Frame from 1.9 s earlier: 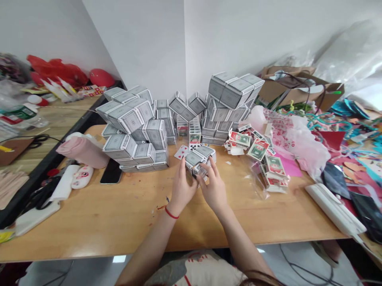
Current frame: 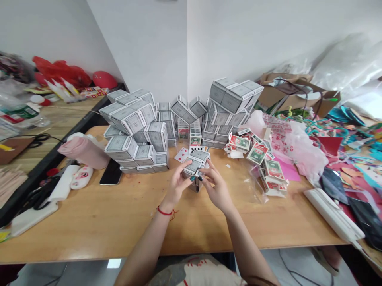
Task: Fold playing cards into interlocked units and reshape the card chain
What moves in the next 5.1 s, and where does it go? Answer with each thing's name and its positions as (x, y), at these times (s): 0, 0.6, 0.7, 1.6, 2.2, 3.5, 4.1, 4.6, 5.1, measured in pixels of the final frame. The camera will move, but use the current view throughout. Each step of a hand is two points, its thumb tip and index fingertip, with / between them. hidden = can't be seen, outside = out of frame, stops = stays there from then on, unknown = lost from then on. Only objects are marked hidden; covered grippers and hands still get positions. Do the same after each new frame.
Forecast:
L-shaped box of folded grey cards: (196, 165) (195, 165) (194, 165) (193, 165) (191, 165) (194, 171) (199, 175) (201, 175) (203, 176)
left hand: (194, 177)/(191, 162) (191, 171)/(186, 159) (189, 169)/(185, 158) (189, 169)/(185, 163) (187, 165)/(185, 165) (189, 165)/(191, 159) (179, 164)/(189, 162) (187, 171)/(194, 165) (206, 185)/(206, 172)
right hand: (203, 179)/(199, 173) (200, 179)/(202, 170) (199, 179)/(202, 168) (197, 183)/(197, 172) (193, 185)/(193, 174) (190, 189)/(205, 165) (212, 171)/(211, 164) (209, 171)/(209, 170) (216, 171)/(210, 167)

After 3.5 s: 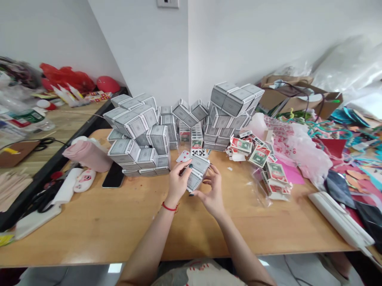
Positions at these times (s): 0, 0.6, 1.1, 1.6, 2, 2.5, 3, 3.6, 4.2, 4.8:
L-shaped box of folded grey cards: (196, 174) (201, 178) (203, 178) (205, 179) (203, 179) (202, 180) (197, 191) (196, 189) (196, 185) (194, 181)
left hand: (191, 169)/(193, 162) (181, 168)/(190, 166) (189, 174)/(196, 169) (208, 189)/(208, 175) (205, 187)/(206, 179) (201, 185)/(197, 169) (201, 182)/(200, 172) (198, 188)/(194, 168) (191, 177)/(193, 172) (181, 174)/(184, 170)
right hand: (192, 192)/(207, 168) (214, 175)/(213, 167) (211, 175)/(211, 174) (218, 174)/(212, 171) (221, 171)/(211, 171) (208, 187)/(206, 172) (212, 180)/(206, 175) (212, 180)/(210, 169) (212, 178)/(219, 168) (191, 202)/(199, 183)

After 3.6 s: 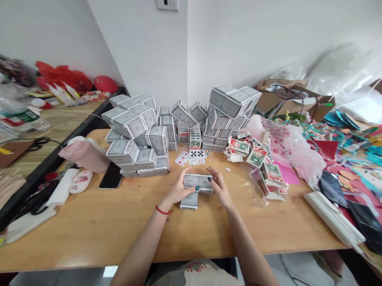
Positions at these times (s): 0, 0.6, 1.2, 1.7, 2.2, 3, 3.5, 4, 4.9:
L-shaped box of folded grey cards: (195, 189) (195, 185) (193, 181) (197, 174) (198, 174) (204, 175) (198, 184) stops
left hand: (196, 188)/(193, 168) (189, 178)/(192, 172) (180, 174)/(183, 170) (199, 189)/(202, 177) (201, 189)/(204, 174) (205, 189)/(200, 169) (190, 179)/(186, 169) (181, 172)/(177, 163) (193, 182)/(185, 168)
right hand: (210, 180)/(209, 169) (211, 178)/(217, 168) (190, 202)/(198, 183) (206, 191)/(204, 173) (206, 191)/(208, 172) (202, 185)/(209, 167) (214, 178)/(214, 162) (213, 172)/(204, 172) (214, 175)/(207, 175)

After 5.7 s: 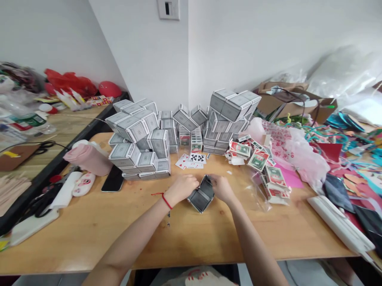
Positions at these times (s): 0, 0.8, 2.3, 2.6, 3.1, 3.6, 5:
L-shaped box of folded grey cards: (201, 195) (200, 199) (201, 198) (202, 201) (204, 202) (203, 197) (203, 196)
left hand: (196, 187)/(193, 190) (197, 193)/(199, 190) (205, 187)/(210, 176) (203, 180)/(204, 183) (201, 181)/(206, 182) (206, 190)/(205, 174) (201, 190)/(202, 185)
right hand: (212, 183)/(204, 182) (209, 183)/(204, 185) (213, 187)/(215, 173) (215, 189)/(210, 182) (212, 182)/(207, 181) (214, 184)/(211, 169) (210, 179)/(201, 177)

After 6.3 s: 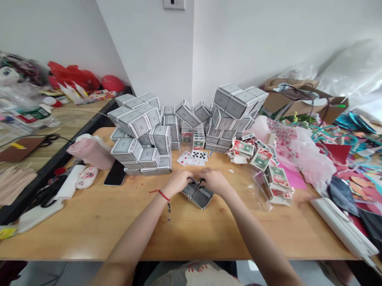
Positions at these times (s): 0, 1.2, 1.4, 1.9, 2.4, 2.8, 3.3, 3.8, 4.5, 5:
left hand: (192, 180)/(194, 184) (181, 168)/(187, 166) (186, 171)/(187, 164) (190, 168)/(195, 165) (187, 167)/(193, 167) (200, 204)/(200, 196) (204, 206)/(198, 201) (182, 174)/(185, 168) (188, 171)/(191, 176) (185, 172)/(194, 174)
right hand: (202, 182)/(199, 182) (206, 181)/(203, 176) (198, 189)/(199, 184) (191, 200)/(194, 204) (188, 205)/(194, 199) (214, 193)/(211, 192) (212, 192)/(213, 196) (220, 182)/(219, 169) (211, 173)/(204, 170) (213, 173)/(205, 170)

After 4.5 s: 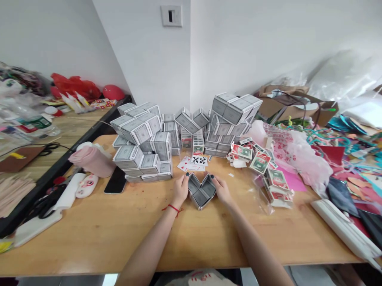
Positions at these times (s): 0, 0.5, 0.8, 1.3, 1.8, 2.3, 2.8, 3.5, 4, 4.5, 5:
L-shaped box of folded grey cards: (202, 192) (203, 197) (202, 197) (202, 198) (200, 201) (200, 202) (204, 204) stops
black-suit playing card: (203, 160) (203, 160) (203, 160) (203, 160) (203, 160) (203, 160) (203, 160) (204, 166) (207, 167) (212, 165) (210, 161)
black-suit playing card: (196, 160) (196, 160) (196, 160) (196, 160) (196, 160) (196, 160) (196, 160) hidden hidden (204, 164) (201, 165)
left hand: (189, 176)/(192, 181) (186, 177)/(195, 179) (182, 177)/(195, 181) (190, 182)/(195, 182) (191, 182)/(196, 179) (190, 183)/(195, 181) (188, 174)/(195, 176) (205, 172)/(204, 166) (205, 173)/(206, 167) (203, 172)/(203, 162) (197, 166)/(200, 163)
right hand: (212, 177)/(205, 175) (214, 178)/(206, 175) (214, 178)/(207, 179) (211, 183)/(207, 176) (202, 190)/(204, 188) (204, 190)/(205, 193) (211, 168)/(209, 174) (213, 162)/(210, 163) (209, 165)/(213, 162) (216, 163)/(217, 163) (217, 165)/(217, 165)

